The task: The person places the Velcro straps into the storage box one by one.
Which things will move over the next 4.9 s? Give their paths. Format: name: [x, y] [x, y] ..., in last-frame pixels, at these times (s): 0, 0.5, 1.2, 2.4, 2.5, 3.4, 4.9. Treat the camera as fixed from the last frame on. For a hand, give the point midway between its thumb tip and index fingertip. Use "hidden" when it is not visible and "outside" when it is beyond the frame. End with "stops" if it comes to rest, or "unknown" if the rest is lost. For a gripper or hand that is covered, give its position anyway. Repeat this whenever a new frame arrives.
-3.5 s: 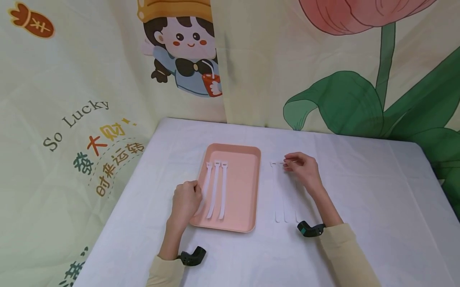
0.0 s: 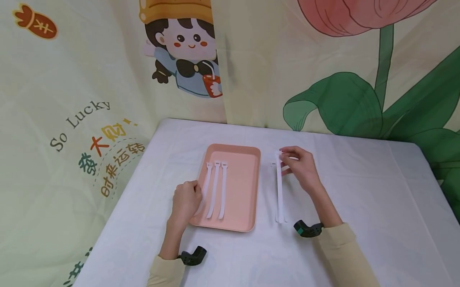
white Velcro strap: [280, 187] [267, 187] [250, 185] [234, 185] [233, 185] [231, 188] [231, 188]
right hand: [267, 152] [257, 151] [243, 152] [227, 156] [225, 157] [222, 159] [271, 150]

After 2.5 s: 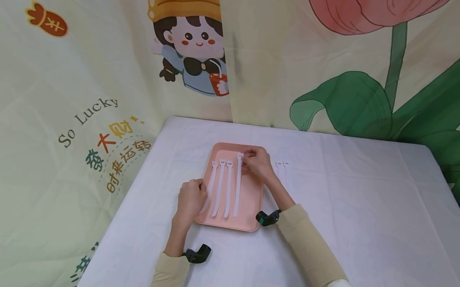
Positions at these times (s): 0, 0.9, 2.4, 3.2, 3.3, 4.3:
right hand: [231, 155] [227, 158] [277, 149] [276, 156] stops

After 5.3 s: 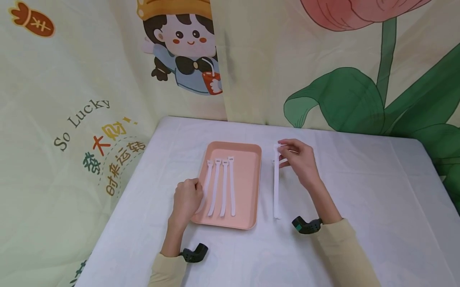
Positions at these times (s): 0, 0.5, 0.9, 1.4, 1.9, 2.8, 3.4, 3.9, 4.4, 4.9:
white Velcro strap: [277, 182] [255, 180] [245, 183] [238, 188] [236, 191] stops
right hand: [266, 145] [245, 145] [234, 149] [229, 157] [227, 160] [228, 161] [240, 155] [259, 149] [264, 152] [264, 157]

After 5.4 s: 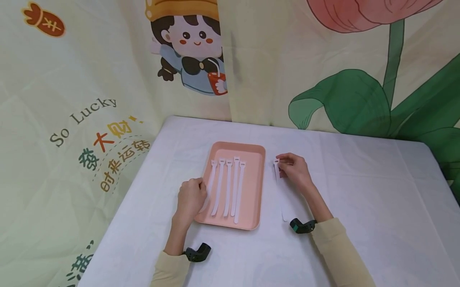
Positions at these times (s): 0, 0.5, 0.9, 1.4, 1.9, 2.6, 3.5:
white Velcro strap: [280, 190] [280, 186] [275, 186] [265, 184] [253, 184] [247, 187] [247, 188]
right hand: [265, 160] [267, 155] [263, 151] [254, 149] [244, 152] [239, 156] [239, 156]

